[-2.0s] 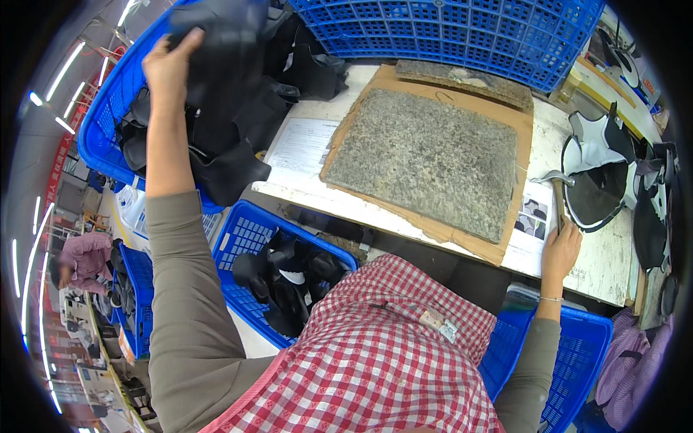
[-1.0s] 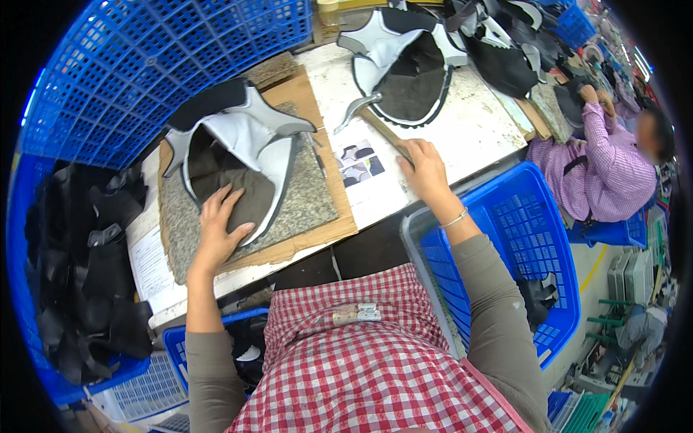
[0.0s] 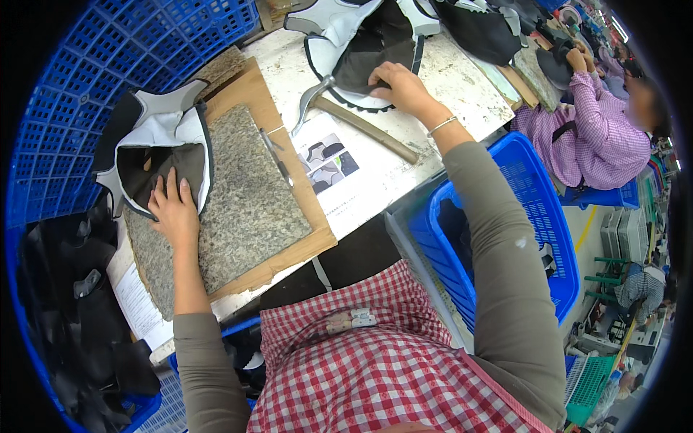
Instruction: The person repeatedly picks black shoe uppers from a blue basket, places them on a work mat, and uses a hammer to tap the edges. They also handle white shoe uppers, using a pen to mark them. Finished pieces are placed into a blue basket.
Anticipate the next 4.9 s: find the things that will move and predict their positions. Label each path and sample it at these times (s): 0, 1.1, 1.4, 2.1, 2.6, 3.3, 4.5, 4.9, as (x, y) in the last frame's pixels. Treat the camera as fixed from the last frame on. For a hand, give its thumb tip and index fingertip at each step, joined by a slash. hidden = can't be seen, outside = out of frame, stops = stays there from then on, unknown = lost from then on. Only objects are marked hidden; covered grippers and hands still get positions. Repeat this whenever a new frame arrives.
black shoe upper with white and olive lining: (155, 149) (155, 149) (155, 149) (155, 149) (155, 149) (155, 149) (157, 153) (159, 169)
black and gray shoe upper with white lining: (366, 45) (289, 6) (325, 24) (327, 31) (327, 31) (327, 31) (303, 10) (310, 50)
black and gray shoe upper with white lining: hidden (422, 3) (422, 3) outside (410, 11) outside outside outside
left hand: (184, 182)/(172, 170) (179, 187)/(169, 175) (179, 190)/(169, 177) (181, 191)/(170, 178) (182, 191)/(171, 177) (184, 193)/(172, 179) (188, 187)/(174, 174) (216, 203)/(192, 180)
right hand: (374, 96)/(371, 80) outside (381, 18)/(391, 10) outside/(418, 0) (426, 31)/(440, 38) outside outside (353, 124)/(355, 101)

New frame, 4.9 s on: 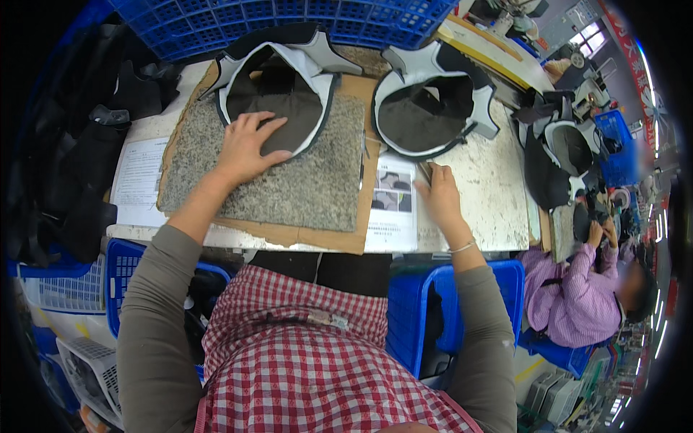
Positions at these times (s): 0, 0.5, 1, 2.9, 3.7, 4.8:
black shoe upper with white and olive lining: (277, 89) (279, 92) (292, 95) (302, 111) (422, 88) (422, 88)
black shoe upper with white and olive lining: hidden hidden hidden hidden (109, 89) (154, 38)
marking pen: (363, 168) (368, 169) (369, 173) (368, 176) (479, 149) (417, 309)
hammer with wooden handle: (427, 173) (447, 189) stops
left hand: (286, 152)/(281, 119) (292, 129)/(285, 115) (299, 120)/(293, 109) (287, 127)/(277, 114) (125, 54)/(113, 57) (116, 94)/(123, 68)
right hand: (420, 178)/(432, 163) (372, 165)/(379, 172) (363, 165)/(379, 173) (358, 147)/(357, 144) (475, 128)/(490, 116) (411, 266)/(402, 236)

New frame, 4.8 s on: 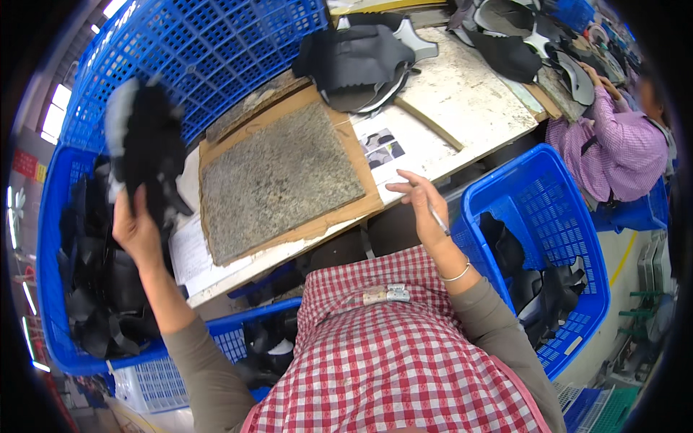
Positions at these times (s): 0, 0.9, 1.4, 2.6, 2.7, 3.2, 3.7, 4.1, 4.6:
black shoe upper with white and olive lining: (146, 146) (257, 147) (259, 154) (295, 84) (305, 106) stops
black shoe upper with white and olive lining: hidden (156, 308) (156, 308) (156, 308) (156, 308) (158, 314) (147, 218) (213, 174) (227, 173)
marking pen: (435, 216) (337, 154) (332, 156) (347, 154) (351, 154) (346, 154) (349, 153) (351, 152) (337, 156)
left hand: (141, 196)/(136, 178) (305, 171)/(295, 152) (295, 166)/(289, 158) (278, 87)/(254, 75) (255, 126)/(233, 102) (151, 320)/(140, 316) (72, 197)/(79, 193) (266, 171)/(251, 159) (267, 183)/(255, 174)
right hand: (414, 188)/(399, 173) (305, 162)/(314, 161) (305, 167)/(319, 167) (314, 159)/(317, 163) (314, 159)/(316, 163) (313, 163)/(315, 168) (316, 157)/(317, 167) (320, 152)/(318, 159) (308, 165)/(312, 163)

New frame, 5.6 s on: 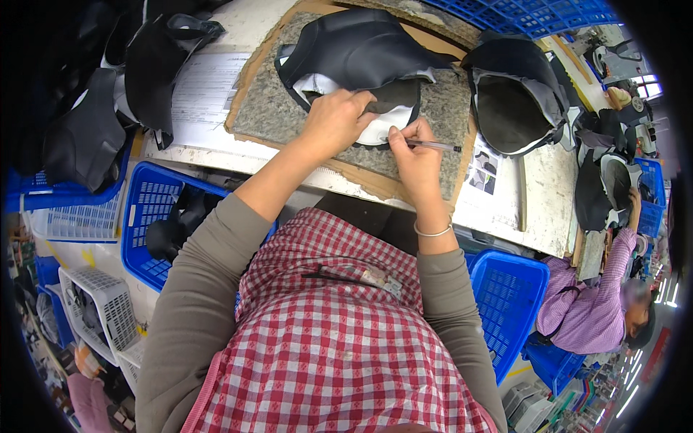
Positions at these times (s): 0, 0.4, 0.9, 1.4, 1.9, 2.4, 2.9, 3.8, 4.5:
black shoe upper with white and olive lining: (357, 70) (357, 74) (355, 61) (518, 31) (483, 72) stops
black and gray shoe upper with white lining: (160, 70) (160, 70) (160, 70) (160, 70) (169, 67) outside (349, 81) (382, 50) (375, 47)
black shoe upper with white and olive lining: (87, 135) (87, 135) (87, 135) (96, 133) (117, 119) (134, 81) (166, 117) stops
marking pen: (426, 144) (452, 167) hidden hidden hidden hidden (462, 35) (404, 137) (405, 131)
left hand: (374, 116)/(369, 101) (365, 141)/(359, 112) (160, 151)/(141, 139) (76, 153)/(45, 156) (84, 141)/(63, 135) (96, 94)/(80, 96) (344, 163)/(367, 120) (350, 91)/(366, 82) (371, 89)/(368, 79)
right hand: (388, 129)/(400, 141) (432, 129)/(422, 121) (394, 11)/(396, 28) (556, 25)/(544, 30) (178, 51)/(203, 47) unknown

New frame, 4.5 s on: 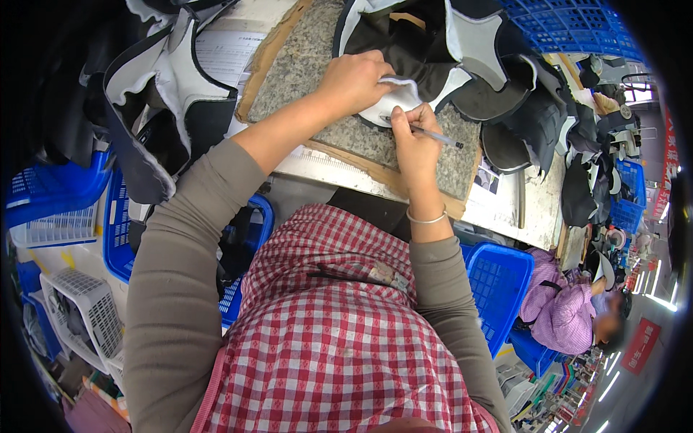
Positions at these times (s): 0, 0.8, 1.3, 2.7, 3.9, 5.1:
black and gray shoe upper with white lining: (417, 49) (479, 50) (479, 50) (479, 50) (479, 50) (612, 113)
black shoe upper with white and olive lining: (165, 103) (175, 132) outside (332, 66) (309, 46) (546, 57)
marking pen: (428, 133) (293, 84) (382, 87) (422, 142) (397, 55) (605, 159)
left hand: (394, 86)/(389, 75) (368, 132)/(366, 102) (208, 127)/(194, 106) (370, 114)/(370, 90) (309, 81)/(311, 71) (550, 72)/(540, 51)
right hand: (394, 109)/(402, 123) (171, 106)/(209, 105) (366, 57)/(360, 42) (388, 122)/(397, 136) (387, 49)/(400, 49) (611, 138)/(616, 145)

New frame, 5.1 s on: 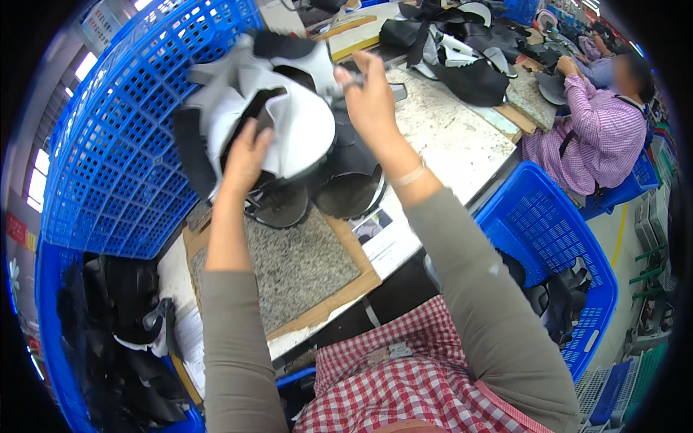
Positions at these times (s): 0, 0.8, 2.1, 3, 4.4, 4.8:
black and gray shoe upper with white lining: (287, 76) (348, 89) hidden hidden hidden hidden
black shoe upper with white and olive lining: (260, 124) (289, 160) stops
black shoe upper with white and olive lining: (146, 323) (146, 323) (146, 323) (155, 328) (257, 253) (252, 245)
marking pen: (363, 78) (453, 235) (431, 290) (355, 315) (353, 264) (315, 246)
left hand: (269, 132)/(259, 123) (382, 246)/(373, 170) outside (142, 324)/(144, 320) (292, 270)/(281, 259) (283, 260)/(276, 252)
right hand: (328, 71)/(346, 54) (437, 211)/(438, 202) (405, 271)/(400, 256) (332, 302)/(328, 299) (316, 272)/(323, 265) (288, 259)/(302, 262)

